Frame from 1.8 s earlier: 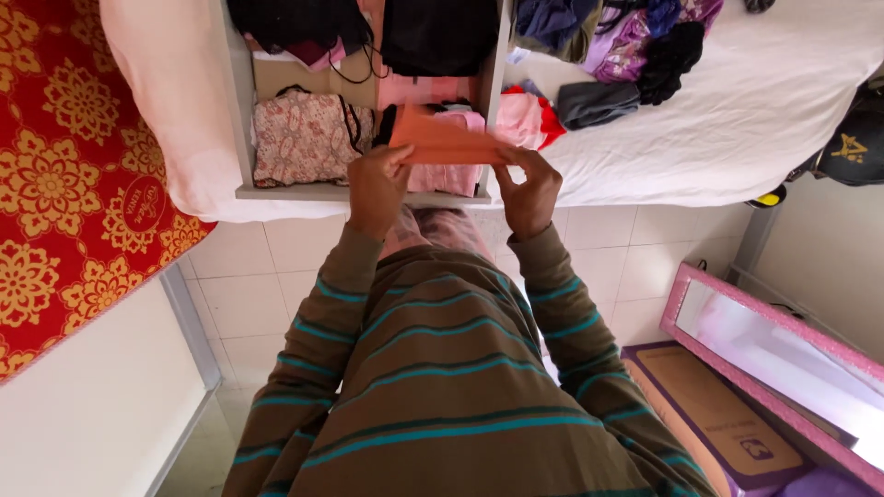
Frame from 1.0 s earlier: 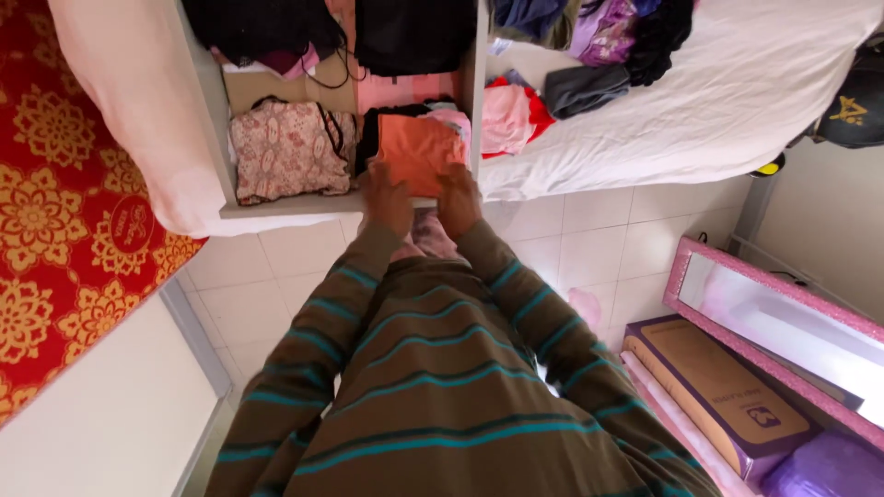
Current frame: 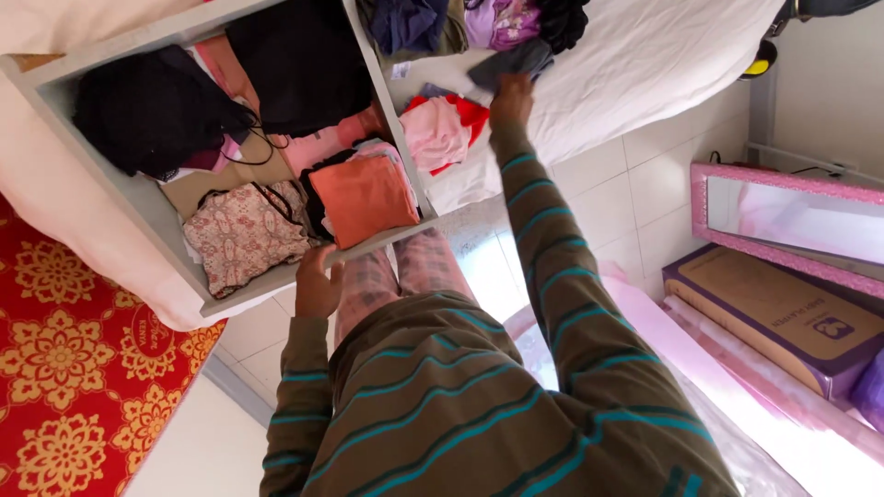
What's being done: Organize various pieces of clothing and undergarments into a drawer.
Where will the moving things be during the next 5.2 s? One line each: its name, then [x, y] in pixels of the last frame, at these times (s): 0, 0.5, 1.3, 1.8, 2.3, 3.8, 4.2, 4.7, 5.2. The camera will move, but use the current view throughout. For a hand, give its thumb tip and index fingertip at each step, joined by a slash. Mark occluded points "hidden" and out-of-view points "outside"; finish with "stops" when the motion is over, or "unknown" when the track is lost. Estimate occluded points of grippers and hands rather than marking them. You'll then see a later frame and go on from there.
gray folded cloth: [510, 65] [431, 221] [276, 276] [203, 180] stops
navy lace underwear: [407, 23] [407, 23] [407, 23] [407, 23] [407, 23] [351, 220] [300, 256] [256, 264] [337, 233]
left hand: [342, 259]/[334, 243] [427, 267]/[410, 206] [282, 290]/[277, 262] [225, 215]/[186, 199] [268, 209]/[256, 201] [353, 291]/[332, 254] [275, 372]/[271, 346] [71, 388]/[67, 359] [323, 277]/[293, 248]
right hand: [501, 89]/[503, 76] [445, 212]/[441, 206] [271, 260]/[255, 236] [265, 214]/[255, 180] [447, 112]/[456, 98] [387, 224]/[371, 187] [334, 337]/[301, 248] [319, 315]/[279, 259] [301, 237]/[284, 235]

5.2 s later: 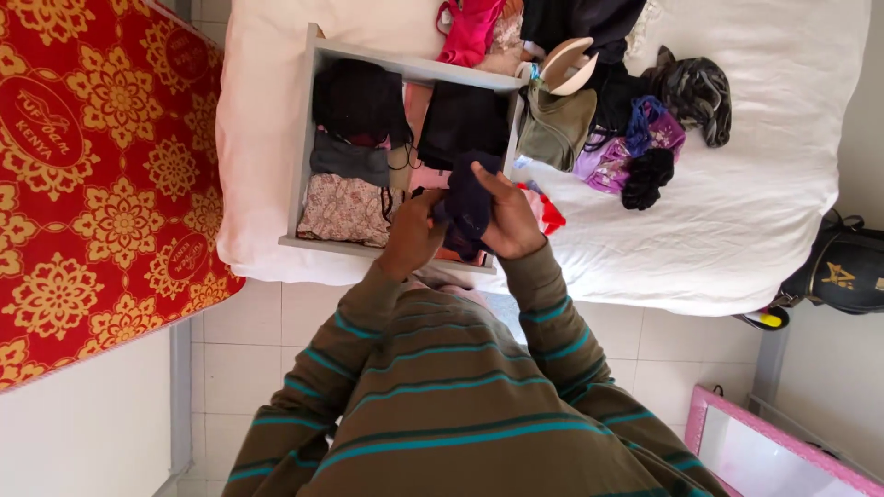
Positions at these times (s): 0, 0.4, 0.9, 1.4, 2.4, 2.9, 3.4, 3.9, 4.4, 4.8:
navy lace underwear: [467, 204] [458, 208] [439, 168] [459, 162] [457, 200] [451, 260] [450, 247] [460, 217] [469, 170] [470, 206]
left hand: [451, 220]/[449, 185] [455, 201]/[458, 186] [330, 185]/[336, 161] [366, 156]/[354, 136] [352, 211]/[372, 206] [329, 224]/[344, 219] [331, 273]/[321, 261] [333, 197]/[321, 180] [451, 186]/[455, 175] [448, 223]/[456, 208]
right hand: [481, 165]/[468, 161] [461, 215]/[466, 187] [556, 165]/[552, 156] [561, 145]/[561, 142] [575, 171]/[561, 176] [596, 260]/[564, 247] [580, 289]/[584, 279] [600, 226]/[618, 205] [489, 203]/[492, 185] [499, 224]/[523, 163]

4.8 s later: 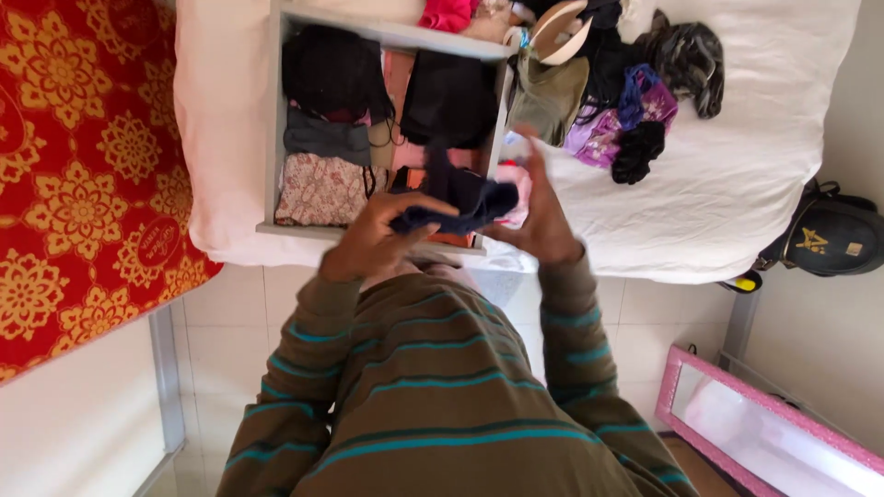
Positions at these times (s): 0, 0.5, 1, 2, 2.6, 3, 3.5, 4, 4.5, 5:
navy lace underwear: [459, 197] [443, 222] [447, 221] [434, 230] [427, 223] [420, 223] stops
olive green garment: [548, 98] [548, 98] [548, 98] [548, 98] [548, 98] [548, 98] [548, 77] [514, 48] [457, 179] [435, 86]
left hand: [436, 219]/[444, 203] [417, 207]/[411, 188] [420, 235]/[420, 222] [413, 245]/[411, 236] [440, 242]/[441, 216] [442, 251]/[446, 219] [403, 249]/[405, 229] [491, 177]/[483, 147] [442, 212]/[452, 190] [400, 132]/[389, 110]
right hand: [490, 217]/[515, 151] [476, 206]/[471, 204] [468, 241]/[474, 215] [449, 257]/[455, 230] [438, 230]/[445, 221] [458, 184]/[461, 177] [552, 111]/[563, 116] [497, 173]/[499, 160] [519, 181]/[483, 181] [481, 141]/[490, 117]

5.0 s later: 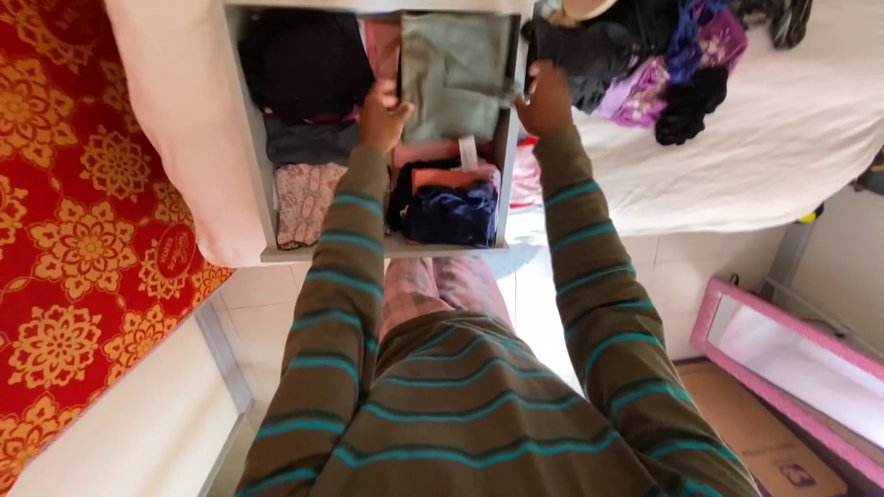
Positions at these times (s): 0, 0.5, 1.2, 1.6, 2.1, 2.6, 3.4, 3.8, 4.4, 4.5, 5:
olive green garment: [456, 77] [439, 63] stops
dark gray ankle sock: [587, 48] [587, 48] [595, 3] [474, 139] [441, 160] [414, 158] [410, 187] [315, 173] [307, 143] [309, 144] [333, 117]
dark gray ankle sock: [586, 88] [586, 88] [586, 88] [586, 88] [549, 71] [614, 117] [430, 205] [322, 174] [311, 141] [316, 142] [299, 140]
charcoal ankle sock: hidden hidden hidden [575, 63] [575, 63] [575, 63] [575, 63] [575, 63] [575, 63] [575, 63] [576, 43]
left hand: [412, 109]/[396, 79] [421, 188]/[414, 170] [413, 202]/[405, 189] [477, 161]/[473, 141] [422, 164]/[431, 143] [419, 168]/[422, 179] [426, 185]/[432, 173] [306, 172]/[290, 158] [346, 157]/[321, 150] [355, 150]/[316, 141] [371, 191]/[351, 175]
right hand: [512, 107]/[522, 73] [447, 88]/[457, 59] [610, 29]/[611, 20] [517, 169]/[511, 154] [554, 76]/[555, 91] [630, 120]/[635, 112] [433, 192]/[438, 149] [363, 176]/[358, 143] [409, 219]/[409, 198] [434, 226]/[433, 210] [557, 65]/[571, 49]

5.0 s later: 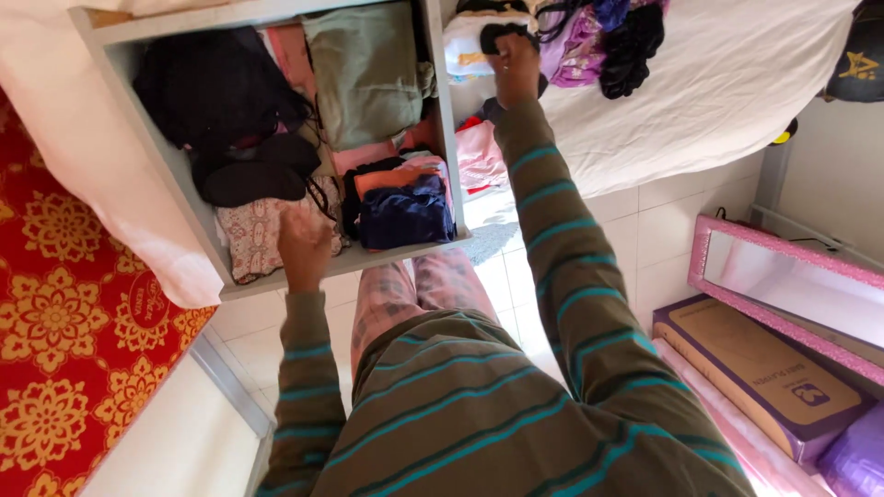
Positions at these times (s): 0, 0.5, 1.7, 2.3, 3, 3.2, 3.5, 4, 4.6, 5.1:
charcoal ankle sock: [504, 37] [457, 171] [390, 221] [242, 200] [225, 186] stops
charcoal ankle sock: [493, 106] [493, 106] [394, 213] [241, 196] [225, 182] stops
white socks with yellow print: [472, 50] [472, 50] [472, 50] [472, 50] [472, 50] [470, 41] [472, 34] [483, 84] [329, 275] [230, 261]
left hand: [330, 225]/[307, 212] [454, 173]/[460, 160] [351, 217]/[380, 198] [218, 210]/[192, 202] [294, 216]/[269, 194] [316, 240]/[301, 222] [321, 247]/[315, 232] [368, 222]/[353, 175] [305, 266]/[300, 258] [221, 254]/[209, 241]
right hand: [492, 61]/[502, 43] [481, 178]/[493, 158] [420, 184]/[409, 172] [285, 196]/[294, 181] [478, 73]/[494, 26] [453, 71]/[457, 12] [465, 51]/[458, 8] [479, 118]/[491, 83] [382, 254]/[364, 220] [298, 245]/[307, 227]

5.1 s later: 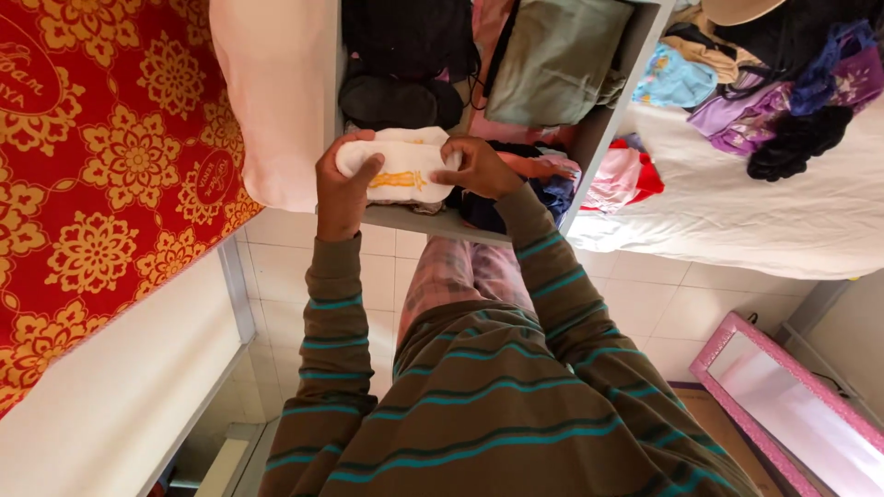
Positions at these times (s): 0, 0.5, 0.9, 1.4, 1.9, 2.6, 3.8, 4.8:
white socks with yellow print: [398, 167] [420, 180] [431, 200] [401, 115] [373, 89] [390, 100] [400, 98] [400, 98]
light blue patterned socks: [673, 80] [673, 80] [673, 80] [673, 80] [673, 80] [673, 80] [687, 67] [550, 168]
beige socks: [702, 55] [702, 55] [702, 55] [702, 55] [702, 55] [702, 55] [702, 55] [556, 183]
left hand: [382, 157]/[373, 139] [396, 186]/[390, 176] [417, 219]/[412, 207] [361, 117]/[343, 92] [375, 116]/[344, 84] [360, 100]/[325, 90] [476, 169]/[468, 150] [526, 173]/[544, 161]
right hand: [433, 180]/[445, 167] [458, 168]/[446, 160] [462, 181]/[435, 168] [446, 116]/[456, 110] [400, 98]/[409, 83] [425, 110]/[436, 95] [704, 80]/[712, 79] [606, 171]/[585, 136]

